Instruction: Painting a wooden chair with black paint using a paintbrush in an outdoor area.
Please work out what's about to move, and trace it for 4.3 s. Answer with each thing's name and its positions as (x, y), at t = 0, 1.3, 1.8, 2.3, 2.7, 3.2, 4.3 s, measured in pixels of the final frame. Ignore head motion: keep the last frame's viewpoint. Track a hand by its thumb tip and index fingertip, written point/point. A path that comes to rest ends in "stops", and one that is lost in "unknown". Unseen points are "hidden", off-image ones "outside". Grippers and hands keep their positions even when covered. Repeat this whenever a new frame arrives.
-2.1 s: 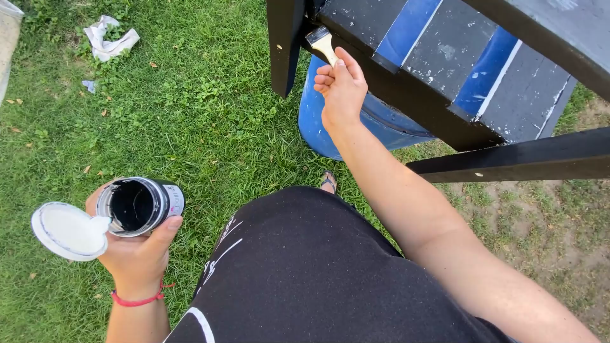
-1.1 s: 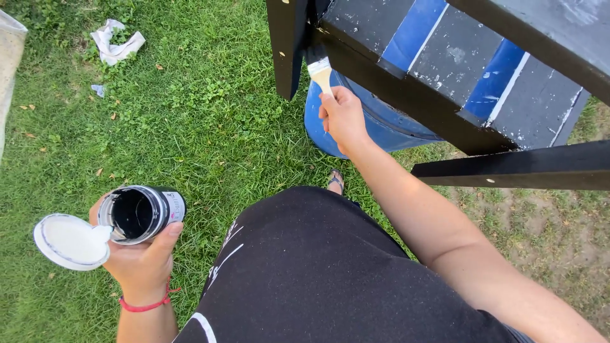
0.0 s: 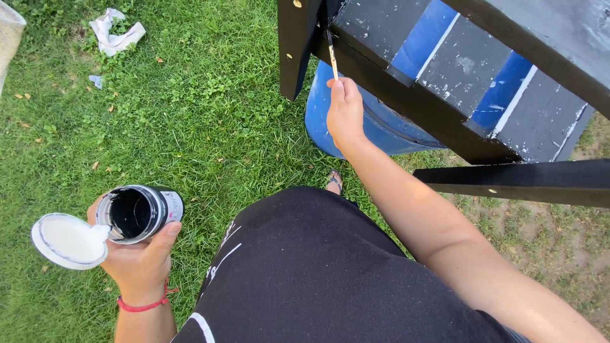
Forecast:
wooden-handled paintbrush: (332, 55) (389, 6) outside outside outside outside outside
black paint jar with white flip lid: (138, 213) (133, 224) (134, 229) (128, 241) (136, 241) (133, 245) (135, 246)
left hand: (174, 219)/(117, 197) (170, 229)/(111, 210) (172, 232)/(108, 214) (166, 240)/(104, 228) (172, 241)/(113, 229) (170, 243)/(108, 232) (172, 246)/(110, 233)
right hand: (340, 84)/(327, 88) (415, 29)/(402, 10) outside/(391, 13) outside outside/(369, 0) outside/(394, 0) outside

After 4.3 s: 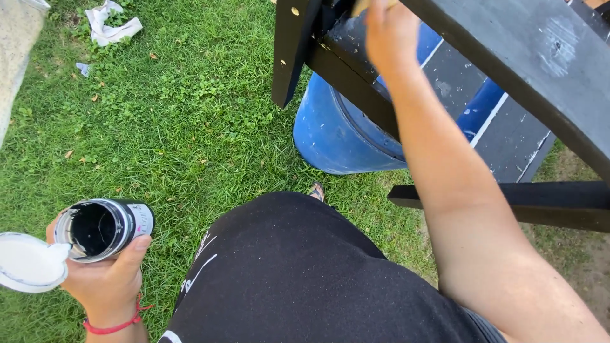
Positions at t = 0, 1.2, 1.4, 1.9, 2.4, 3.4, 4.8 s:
wooden-handled paintbrush: (361, 7) (386, 19) (366, 11) (356, 35) (389, 22) (406, 15) (352, 42)
black paint jar with white flip lid: (103, 229) (108, 221) (107, 220) (114, 210) (110, 214) (106, 211) (116, 211)
left hand: (143, 232)/(79, 212) (148, 229)/(79, 201) (149, 226)/(81, 199) (152, 220)/(90, 192) (150, 221)/(84, 194) (146, 217)/(81, 191) (154, 220)/(92, 189)
right hand: outside/(372, 22) (404, 30)/(392, 19) (376, 23)/(368, 11) (363, 57)/(356, 41) (401, 42)/(395, 27) (415, 25)/(402, 21) (361, 60)/(357, 46)

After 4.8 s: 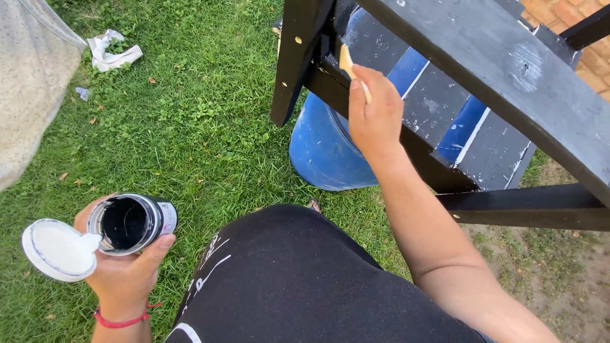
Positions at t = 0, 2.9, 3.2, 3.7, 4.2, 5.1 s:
wooden-handled paintbrush: (349, 67) outside outside outside outside outside
black paint jar with white flip lid: (132, 223) (397, 305) outside outside outside outside
left hand: (167, 232)/(110, 202) (406, 335)/(401, 276) outside outside outside outside
right hand: (357, 82)/(353, 71) outside outside outside outside outside

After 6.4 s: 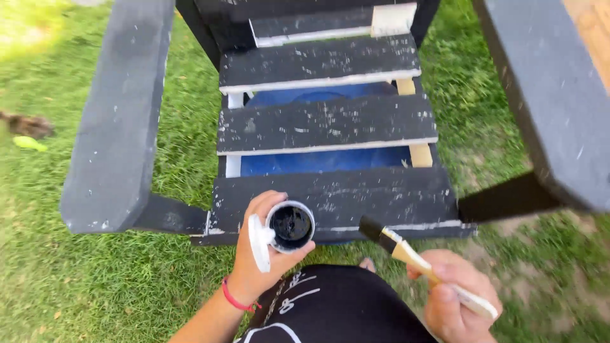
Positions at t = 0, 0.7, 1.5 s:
wooden-handled paintbrush: (414, 258) (449, 259) (308, 264)
black paint jar with white flip lid: (290, 226) (314, 212) (271, 214)
left hand: (312, 243)/(285, 197) (330, 224)/(300, 185) (271, 221)/(252, 197)
right hand: (443, 286)/(435, 271) (476, 285)/(484, 258) (295, 284)/(307, 257)

